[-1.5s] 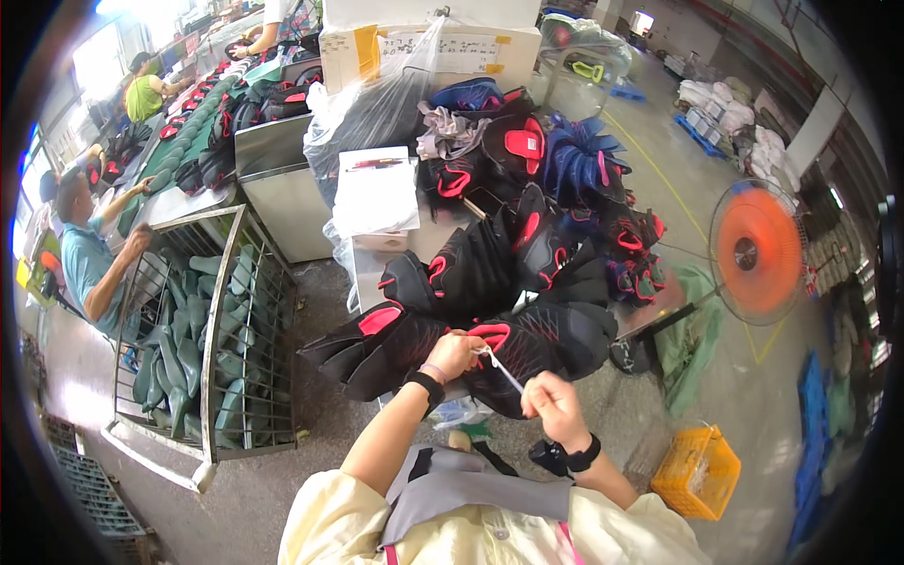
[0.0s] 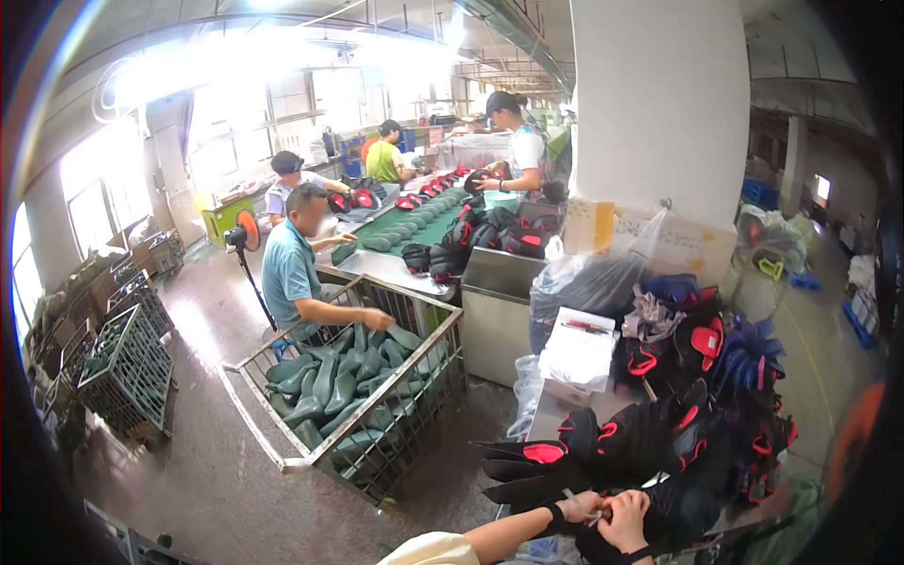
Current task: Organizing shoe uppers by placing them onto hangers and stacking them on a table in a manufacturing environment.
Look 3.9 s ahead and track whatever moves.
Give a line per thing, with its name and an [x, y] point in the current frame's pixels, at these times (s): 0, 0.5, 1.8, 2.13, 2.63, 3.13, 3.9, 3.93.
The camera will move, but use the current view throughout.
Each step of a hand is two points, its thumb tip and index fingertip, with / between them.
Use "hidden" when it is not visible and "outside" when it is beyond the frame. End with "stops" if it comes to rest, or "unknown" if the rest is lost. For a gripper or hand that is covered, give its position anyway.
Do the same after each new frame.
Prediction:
white tie string: hidden [604, 482] [593, 484] [595, 495] [580, 491] [605, 514] [581, 526] [570, 523]
left hand: [601, 514]/[601, 517] [606, 515]/[597, 522] [605, 512]/[599, 518] [607, 507]/[594, 513] [594, 522]/[602, 514] [608, 506]/[605, 504] [598, 502]/[604, 499] [590, 502]/[597, 499]
right hand: [600, 519]/[608, 509] [606, 511]/[611, 510] [606, 516]/[608, 512] [661, 492]/[655, 496] [596, 514]/[601, 507] [614, 520]/[612, 525] [604, 505]/[603, 496] [606, 504]/[605, 496]

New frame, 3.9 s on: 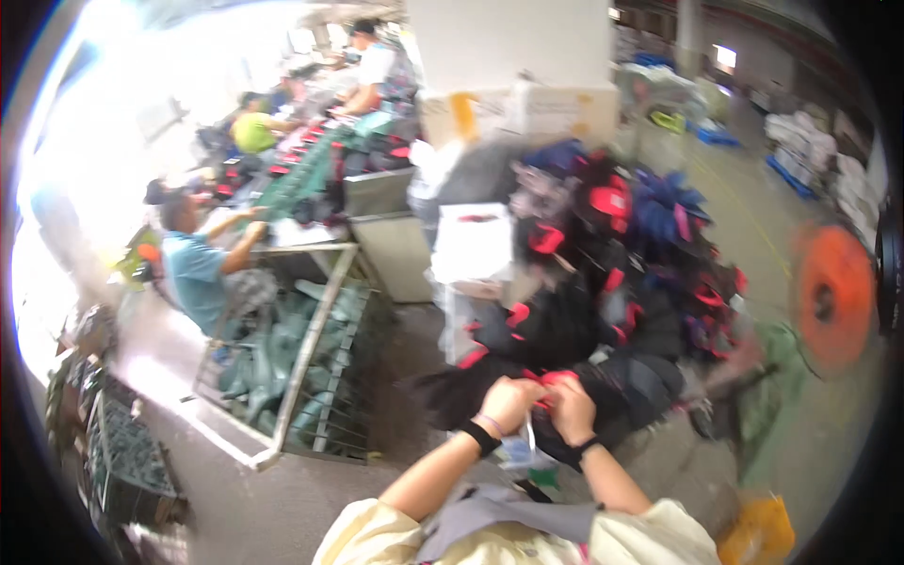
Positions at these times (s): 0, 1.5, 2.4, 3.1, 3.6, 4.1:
bundle of black and red shoe uppers: [554, 360] outside [164, 474] [132, 392] [125, 353] [140, 322]
white tie string: [530, 428] [263, 518] [166, 415] [151, 349] [141, 317] [149, 313]
left hand: [541, 400]/[547, 395] outside [176, 562]/outside [121, 438]/[124, 440] [115, 406]/[118, 410] [129, 367]/[128, 373]
right hand: [561, 398]/[557, 390] [295, 540]/[318, 554] [169, 437]/[176, 440] [170, 352]/[168, 360] [144, 325]/[147, 330] [138, 313]/[141, 319]

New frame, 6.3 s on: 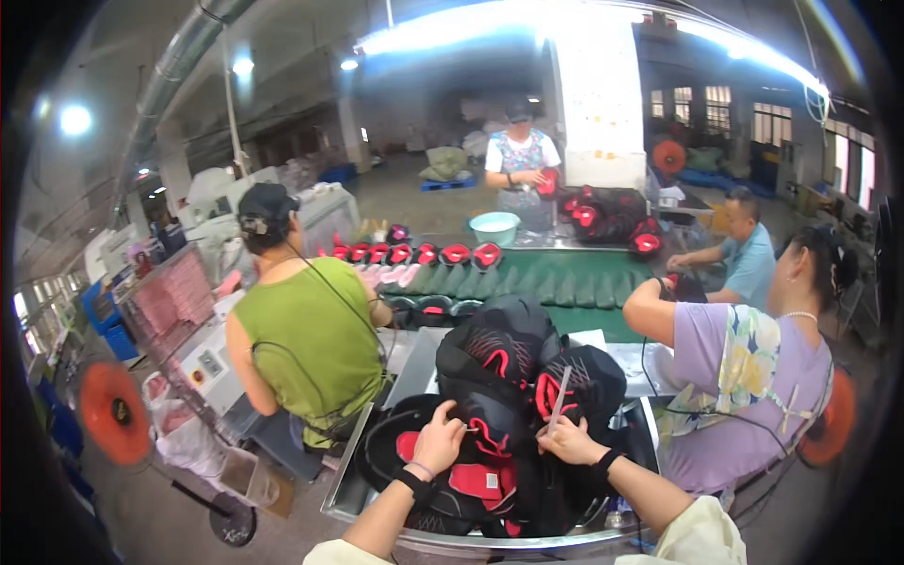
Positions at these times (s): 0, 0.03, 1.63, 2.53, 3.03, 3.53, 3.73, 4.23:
bundle of black and red shoe uppers: [516, 370] [517, 369] [513, 349] stops
white tie string: [559, 400] [559, 398] [427, 472] [602, 544] hidden hidden hidden hidden
left hand: [463, 426]/[459, 426] [463, 423]/[459, 424] [192, 555]/[185, 540] [546, 521]/[557, 504] unknown
right hand: [542, 442]/[545, 453] [539, 440]/[542, 451] [383, 542]/[368, 526] outside unknown

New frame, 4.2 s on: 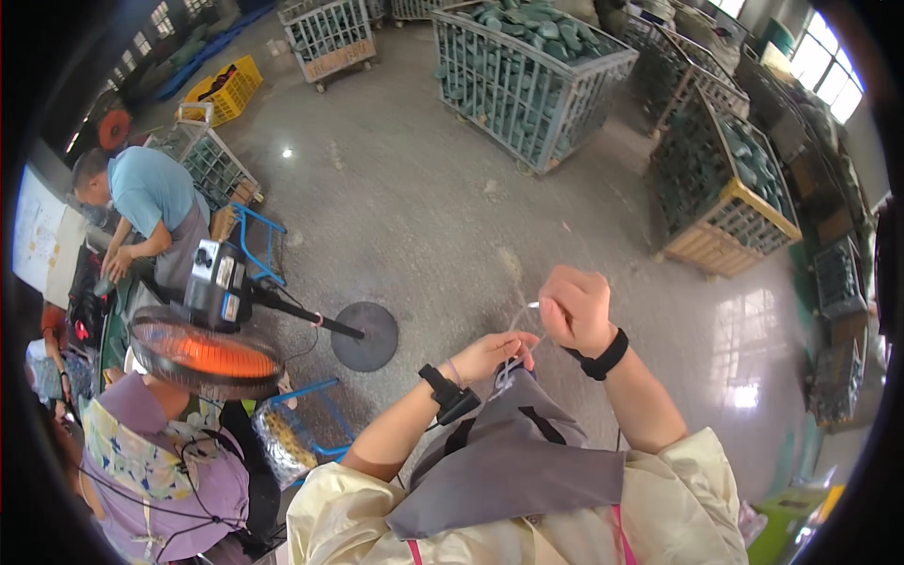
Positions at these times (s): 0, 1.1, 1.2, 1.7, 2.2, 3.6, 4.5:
white tie string: [520, 322] hidden hidden [315, 97] hidden [223, 77] [196, 79]
left hand: [521, 341]/[538, 343] [371, 127]/[371, 133] [360, 124]/[362, 131] [311, 98]/[314, 103] [290, 88]/[291, 97] [224, 75]/[226, 73] [202, 74]/[204, 72]
right hand: [541, 299]/[552, 304] [391, 85]/[391, 90] [388, 85]/[396, 88] [335, 56]/[342, 56] [291, 83]/[278, 90] [223, 76]/[226, 78] [211, 84]/[212, 87]

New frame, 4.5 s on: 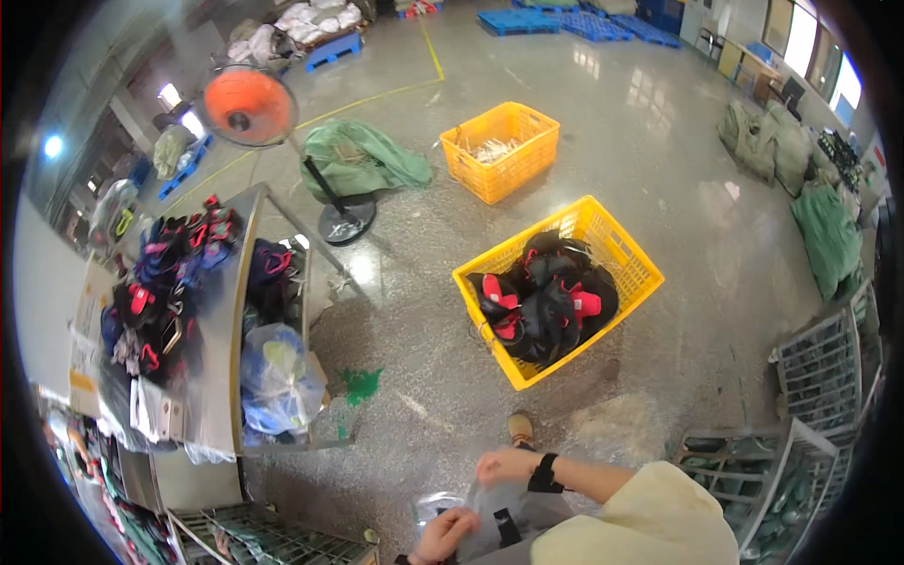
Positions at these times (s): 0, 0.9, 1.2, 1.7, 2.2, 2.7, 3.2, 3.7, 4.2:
white tie string: [438, 506] [392, 507] [419, 532] [339, 506] [264, 468] [252, 460] [242, 452] [233, 444] hidden
bundle of black and red shoe uppers: [544, 311] [546, 287] [488, 188] [248, 239] [144, 346] [143, 322] [194, 355] [180, 358] [163, 352]
white tie string: hidden hidden hidden hidden [121, 289] [143, 297] [161, 303] [176, 307] [159, 308]
left hand: [467, 519]/[477, 525] [443, 511]/[440, 516] [414, 507]/[406, 508] [331, 450]/[318, 451] [222, 470]/[233, 446] [204, 418]/[204, 423] [234, 453]/[222, 462] [227, 458]/[215, 462] [233, 418]/[214, 418]
right hand: [487, 481]/[485, 479] [589, 288]/[588, 285] [531, 144]/[516, 143] [190, 20]/[185, 28] [95, 164]/[95, 168] [106, 224]/[101, 239] [195, 235]/[195, 234] [189, 236]/[175, 230] [201, 393]/[187, 396]

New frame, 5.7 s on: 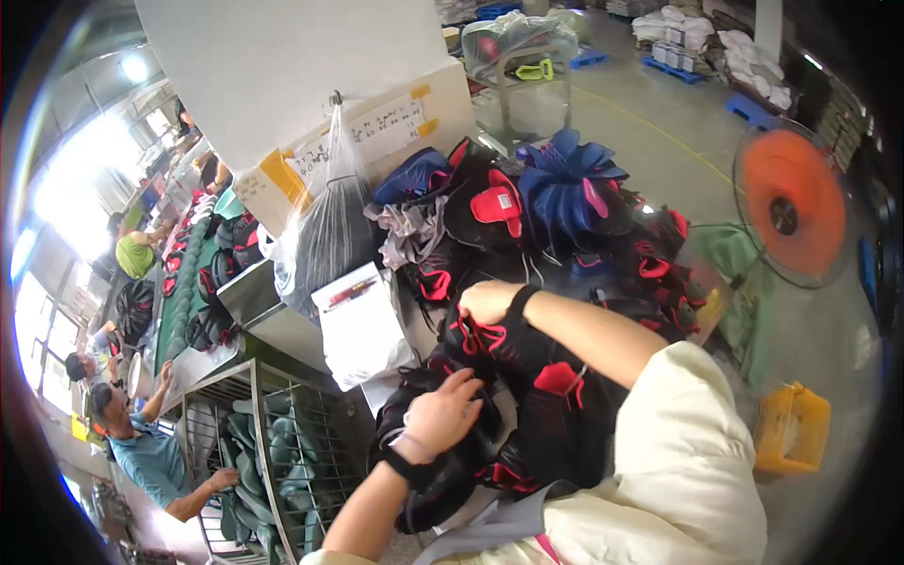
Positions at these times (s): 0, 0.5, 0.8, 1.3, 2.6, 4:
white tie string: hidden [364, 440] [393, 432] [401, 426] [373, 461] [352, 458]
bundle of black and red shoe uppers: [516, 403] [512, 404] [520, 419] [526, 427] [508, 410] [478, 418]
white tie string: hidden hidden hidden [503, 412] [489, 459] [420, 389]
left hand: [478, 405]/[478, 383] [444, 406]/[446, 400] [486, 375]/[483, 360] [496, 405]/[495, 389] [488, 458]/[489, 450] [446, 387]/[443, 404]
right hand: [479, 314]/[478, 314] [507, 332]/[500, 334] [527, 377]/[509, 381] [542, 402]/[526, 399] [509, 491]/[513, 484] [546, 364]/[508, 328]

